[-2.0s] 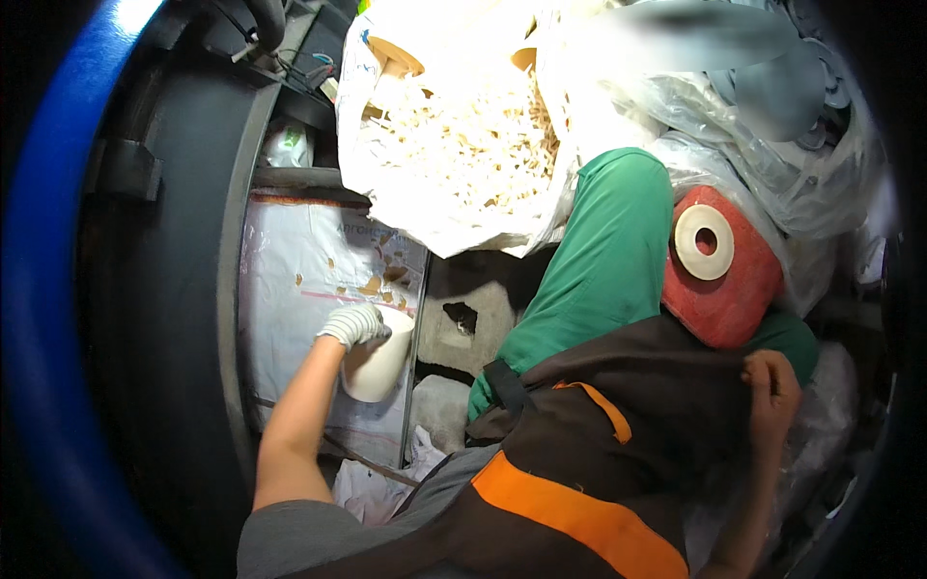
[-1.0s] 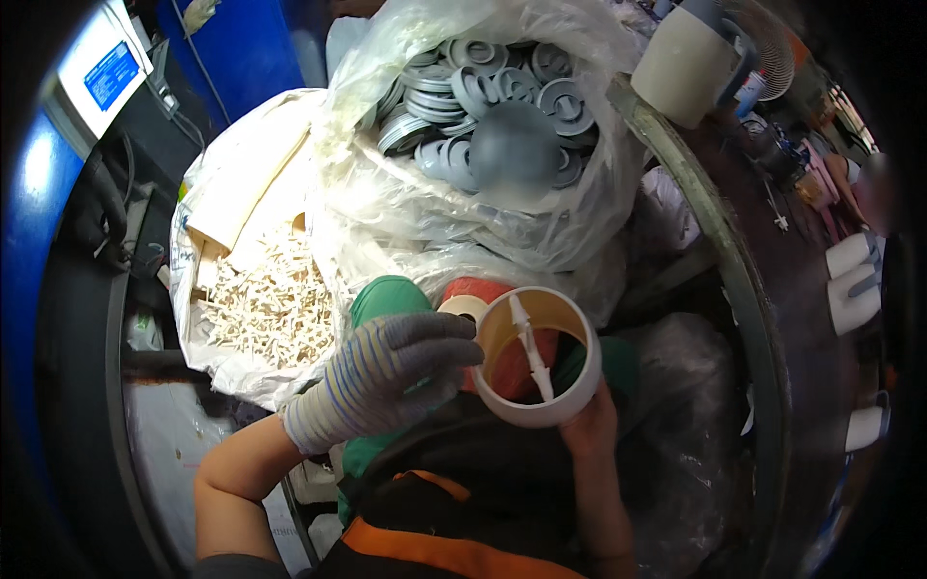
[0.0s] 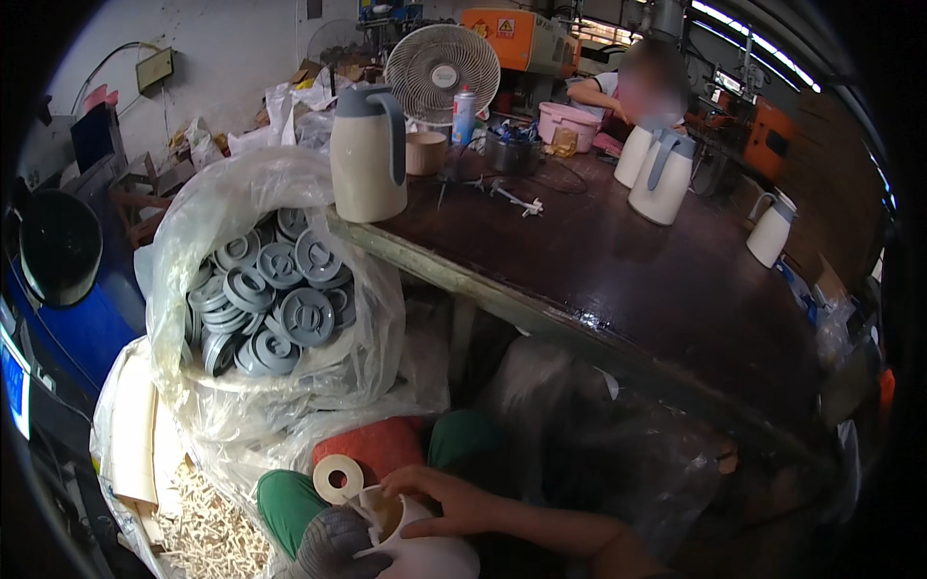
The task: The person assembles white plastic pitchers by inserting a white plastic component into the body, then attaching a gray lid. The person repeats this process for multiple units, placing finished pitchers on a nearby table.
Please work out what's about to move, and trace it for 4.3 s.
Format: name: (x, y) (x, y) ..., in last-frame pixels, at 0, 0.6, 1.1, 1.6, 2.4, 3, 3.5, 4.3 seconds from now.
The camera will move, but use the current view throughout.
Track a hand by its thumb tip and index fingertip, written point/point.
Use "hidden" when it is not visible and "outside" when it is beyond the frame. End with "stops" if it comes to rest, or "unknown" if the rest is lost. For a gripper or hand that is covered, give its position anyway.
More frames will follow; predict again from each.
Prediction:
white plastic pitcher body: (420, 547) (405, 554) (398, 547) (392, 563) (426, 548) (411, 554) (422, 569) (422, 564)
gray pitcher top with handle: hidden hidden hidden hidden (554, 448) (395, 482) (404, 504) (408, 504)
left hand: (390, 559)/(375, 541) (391, 552)/(383, 532) (192, 503)/(183, 497) (352, 519)/(361, 512) (401, 489)/(417, 484) (329, 470)/(384, 469) (382, 516)/(404, 495) (365, 483)/(364, 466)
right hand: (406, 533)/(395, 504) (402, 549)/(392, 536) (423, 531)/(416, 522) (543, 498)/(543, 491) (591, 458)/(589, 445) (437, 461)/(428, 458) (444, 485)/(434, 477) (444, 484)/(464, 497)

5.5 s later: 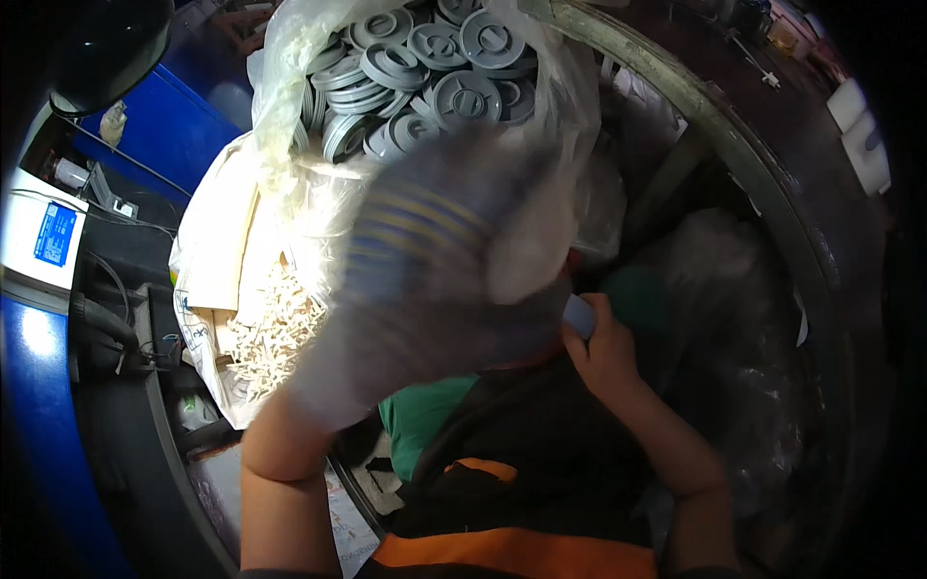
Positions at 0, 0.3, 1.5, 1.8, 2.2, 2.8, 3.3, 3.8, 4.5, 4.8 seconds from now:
white plastic pitcher body: (521, 350) (520, 329) (388, 282) (396, 261) (374, 276) (379, 288) (411, 301) (429, 330) (449, 336) (647, 383)
gray pitcher top with handle: (574, 313) (572, 298) (302, 289) (314, 293) (301, 317) (303, 323) (329, 316) (332, 324) (320, 312) (622, 208)
cream ring-shaped tool: (524, 246) (522, 253) (468, 294) (461, 300) stops
round gray base cap: hidden hidden (469, 104) (453, 137) (461, 140) (483, 131) (474, 251) (528, 315) (574, 336) hidden
left hand: (523, 293)/(538, 178) (528, 280)/(513, 177) (283, 285)/(316, 277) (294, 285)/(319, 276) (286, 312)/(310, 303) (288, 314)/(312, 303) (314, 302)/(343, 292) (324, 307)/(352, 298) (302, 314)/(322, 285) (344, 248)/(372, 225)
right hand: (563, 331)/(576, 301) (564, 315)/(569, 308) (463, 115)/(480, 88) (480, 144)/(493, 111) (458, 153)/(454, 113) (485, 148)/(486, 109) (497, 280)/(480, 198) (523, 346)/(517, 275) (581, 277)/(578, 250) (738, 305)/(690, 256)

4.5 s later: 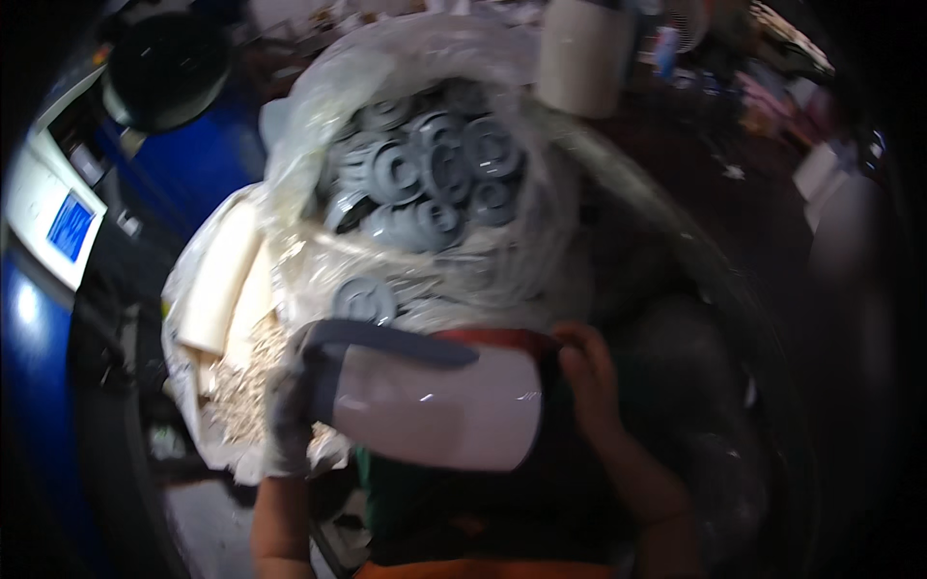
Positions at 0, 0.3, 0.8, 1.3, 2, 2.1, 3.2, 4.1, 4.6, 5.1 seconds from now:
white plastic pitcher body: (435, 407) (596, 438) hidden hidden hidden hidden hidden hidden hidden hidden
gray pitcher top with handle: (324, 376) (579, 313) hidden hidden hidden hidden hidden hidden hidden hidden
white plastic pitcher body: hidden hidden (192, 511) (264, 500) (272, 494) (280, 482) (424, 499) (525, 478) (537, 471) (475, 476)
gray pitcher top with handle: hidden hidden hidden hidden hidden hidden hidden hidden (670, 417) (506, 410)
left hand: (310, 376)/(326, 354) (365, 329)/(384, 312) (390, 415)/(389, 402) (295, 527)/(266, 502) (267, 465)/(270, 438) (266, 447)/(267, 422) (408, 479)/(404, 467) (464, 438)/(474, 427) (486, 427)/(501, 416) (442, 375)/(500, 393)
right hand: (548, 362)/(546, 340) (666, 377)/(633, 344) unknown

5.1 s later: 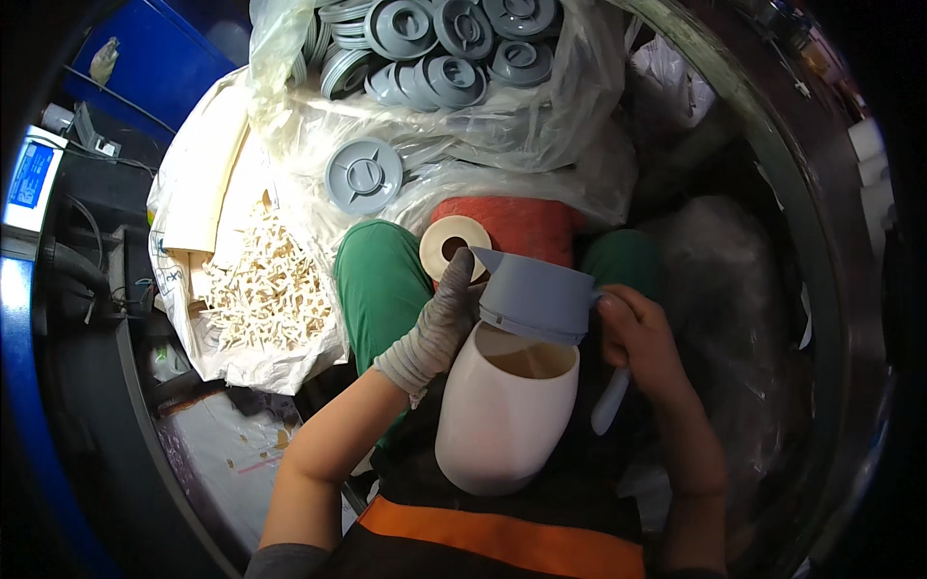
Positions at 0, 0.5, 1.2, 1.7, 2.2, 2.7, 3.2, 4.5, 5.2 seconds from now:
cream ring-shaped tool: (455, 250) (455, 250) (455, 250) (455, 250) (455, 250) (460, 252) (396, 136) (415, 153) (449, 251)
white plastic pitcher body: (504, 410) (501, 415) (502, 410) (502, 424) (498, 436) (511, 426) (521, 263) (556, 282) (385, 308)
gray pitcher top with handle: (537, 297) (523, 305) (522, 303) (522, 322) (510, 341) (539, 333) (580, 192) (596, 175) (283, 289)
left hand: (457, 245)/(530, 273) (463, 270)/(525, 292) (464, 273)/(524, 287) (498, 336)/(523, 307) (488, 369)/(514, 320) (475, 261)/(481, 225) (448, 147)/(408, 92) (457, 155)/(439, 121) (274, 276)/(296, 266)
right hand: (602, 296)/(584, 304) (579, 300)/(566, 311) (578, 298)/(566, 308) (571, 318)/(564, 316) (560, 333)/(555, 341) (598, 329)/(609, 353) (637, 243)/(629, 245) (647, 257)/(639, 266) (409, 177)/(418, 174)

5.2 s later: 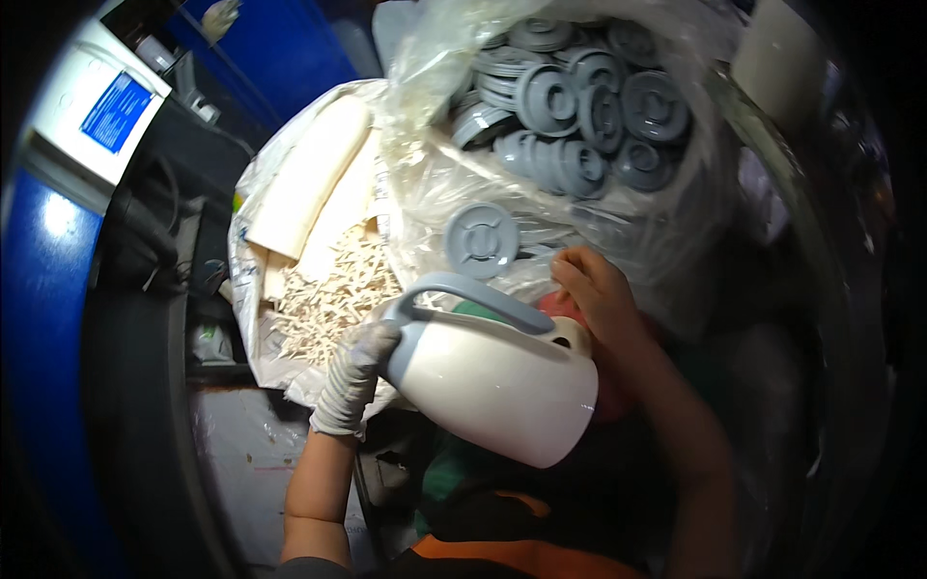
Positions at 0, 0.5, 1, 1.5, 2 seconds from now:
round gray base cap: (481, 239) (487, 233) (543, 332) (580, 367) (638, 411)
white plastic pitcher body: (500, 388) (416, 348) (449, 341) (482, 363) (544, 382)
gray pitcher top with handle: (401, 342) (331, 356) (366, 341) (374, 354) (420, 337)
left hand: (401, 329)/(416, 320) (314, 343)/(337, 336) (347, 325)/(383, 318) (348, 341)/(378, 326) (384, 336)/(416, 315)
right hand: (555, 276)/(557, 270) (492, 251)/(500, 217) (537, 369)/(557, 291) (572, 380)/(587, 336) (653, 360)/(639, 355)

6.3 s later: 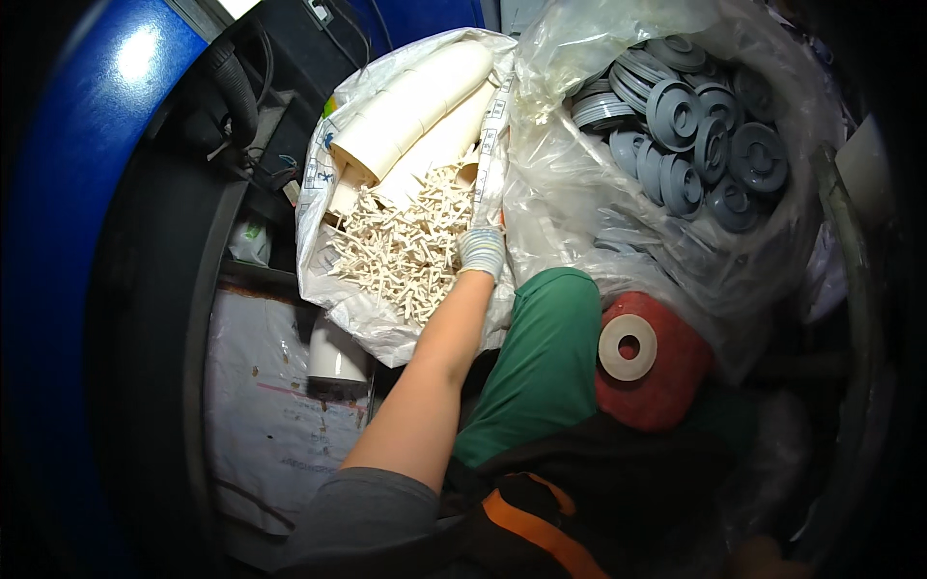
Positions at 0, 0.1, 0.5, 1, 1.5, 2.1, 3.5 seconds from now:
white plastic pitcher body: (339, 352) (339, 352) (339, 352) (298, 351) (542, 440) (564, 491) (705, 509)
white plastic sprue: hidden hidden hidden (312, 312) (543, 439) (629, 464) hidden
left hand: (495, 236)/(490, 228) (474, 249)/(471, 243) (329, 252)/(309, 241) (274, 409)/(265, 380) (481, 348)/(511, 351) (614, 509)/(639, 473) (663, 441)/(664, 441)

